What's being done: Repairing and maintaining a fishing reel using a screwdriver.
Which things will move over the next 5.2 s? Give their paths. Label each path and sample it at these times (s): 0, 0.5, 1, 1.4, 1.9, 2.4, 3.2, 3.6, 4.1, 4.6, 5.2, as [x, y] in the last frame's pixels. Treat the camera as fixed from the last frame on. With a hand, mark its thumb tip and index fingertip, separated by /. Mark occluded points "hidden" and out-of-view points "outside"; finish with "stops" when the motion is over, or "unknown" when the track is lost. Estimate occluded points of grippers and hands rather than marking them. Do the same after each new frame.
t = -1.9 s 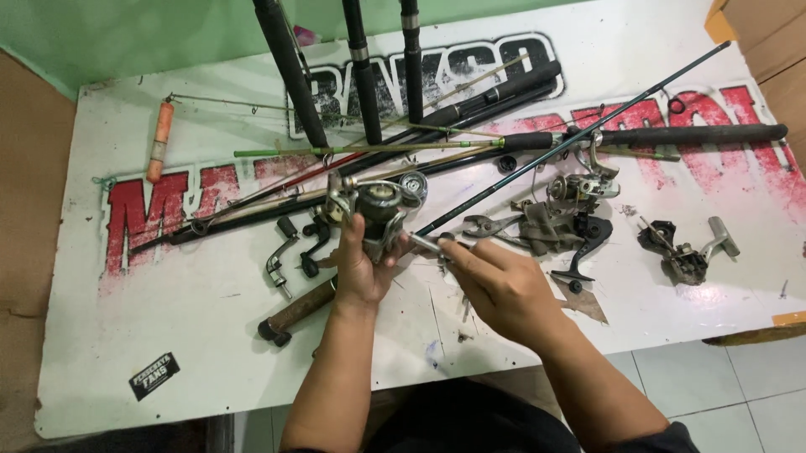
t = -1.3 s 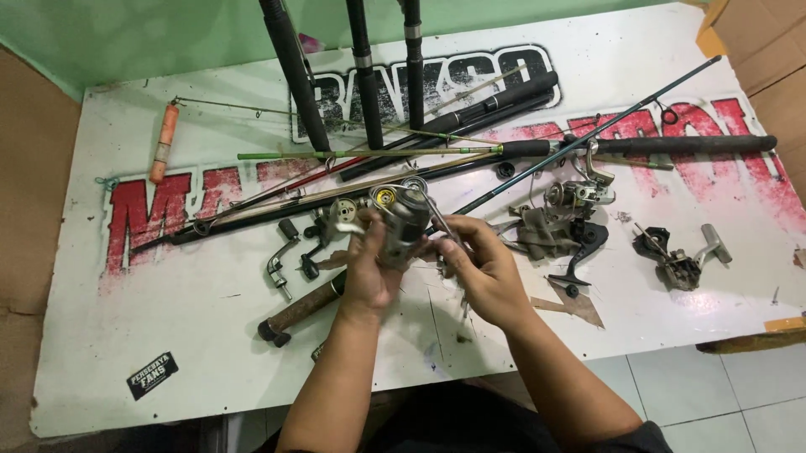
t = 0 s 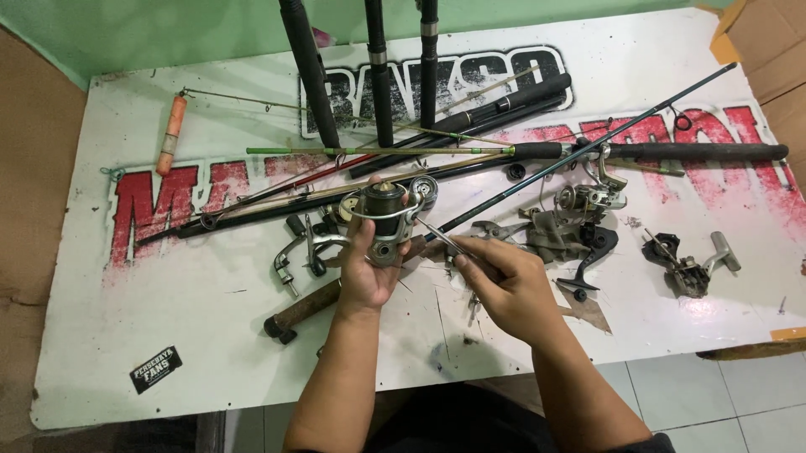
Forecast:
silver spinning fishing reel with dark spool: [384, 219] [393, 219] [388, 227] [389, 227] [395, 231] [395, 226] [381, 218] [398, 209] [405, 204] [394, 213] [390, 221]
metal-shaft screwdriver: [452, 245] [460, 257] [453, 269] [451, 266] [461, 267] [457, 264] [440, 233] [462, 233] [460, 241] [456, 259] [449, 266]
left hand: [368, 220]/[376, 179] [395, 231]/[389, 189] [387, 239]/[387, 195] [392, 236]/[394, 200] [398, 240]/[397, 206] [398, 236]/[392, 200] [384, 222]/[377, 188] [410, 219]/[393, 177] [404, 218]/[390, 175] [370, 228]/[383, 171] [397, 239]/[384, 183]
right hand: [458, 262]/[453, 239] [467, 270]/[464, 253] [458, 285]/[454, 262] [459, 284]/[456, 263] [470, 286]/[465, 265] [468, 271]/[457, 258] [453, 249]/[440, 226] [473, 242]/[457, 227] [470, 246]/[450, 236] [463, 270]/[446, 249] [457, 283]/[449, 256]

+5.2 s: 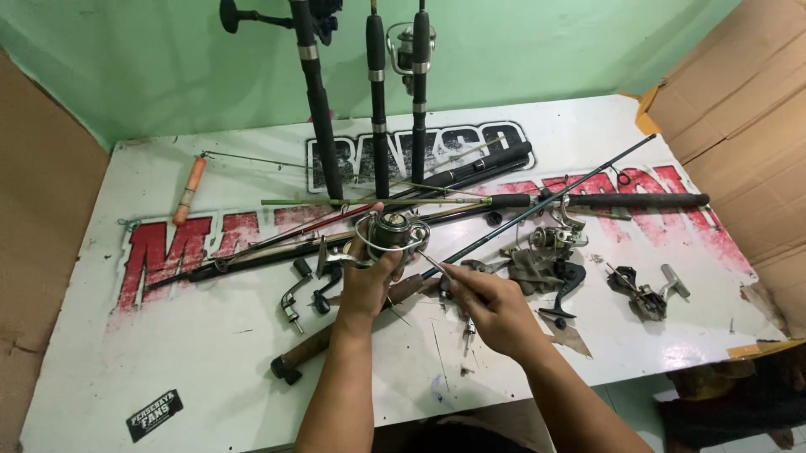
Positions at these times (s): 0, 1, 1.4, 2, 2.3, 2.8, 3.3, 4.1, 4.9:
silver spinning fishing reel with dark spool: [389, 237] [397, 235] [399, 239] [400, 237] [400, 235] [402, 236] [401, 242] [405, 248] [398, 245]
metal-shaft screwdriver: [443, 272] [446, 270] [453, 291] [455, 287] [452, 286] [458, 287] [448, 276] [460, 266] [461, 267]
left hand: [397, 249]/[382, 207] [407, 248]/[392, 206] [408, 255]/[392, 208] [408, 255]/[391, 207] [410, 252]/[392, 206] [412, 254]/[393, 207] [409, 259]/[389, 215] [421, 266]/[392, 221] [406, 255]/[386, 220]
right hand: [452, 286]/[442, 264] [452, 291]/[451, 265] [462, 297]/[436, 285] [461, 295]/[445, 278] [462, 293]/[444, 276] [471, 292]/[449, 277] [458, 288]/[451, 278] [439, 266]/[439, 270] [435, 269]/[438, 261]

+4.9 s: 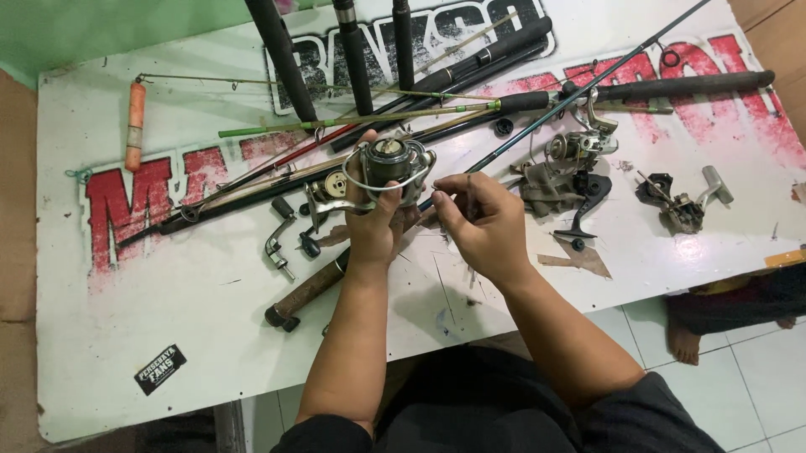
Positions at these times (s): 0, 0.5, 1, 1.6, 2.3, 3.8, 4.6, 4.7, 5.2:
silver spinning fishing reel with dark spool: [389, 170] [399, 172] [399, 170] [387, 173] [411, 179] [406, 183] [404, 180] [401, 180] [395, 176]
metal-shaft screwdriver: [470, 194] [465, 207] [465, 199] [467, 198] [469, 197] [467, 196] [473, 184] [477, 179] [470, 182]
left hand: [398, 185]/[372, 135] [421, 195]/[374, 138] [422, 192]/[373, 137] [411, 186]/[364, 136] [435, 194]/[385, 140] [429, 198]/[386, 146] [427, 193]/[382, 143] [424, 192]/[380, 142] [419, 196]/[371, 141]
right hand: [437, 198]/[440, 188] [442, 195]/[447, 182] [442, 184]/[446, 178] [435, 181]/[438, 176] [450, 185]/[451, 189] [448, 193]/[446, 191] [441, 188]/[441, 186] stops

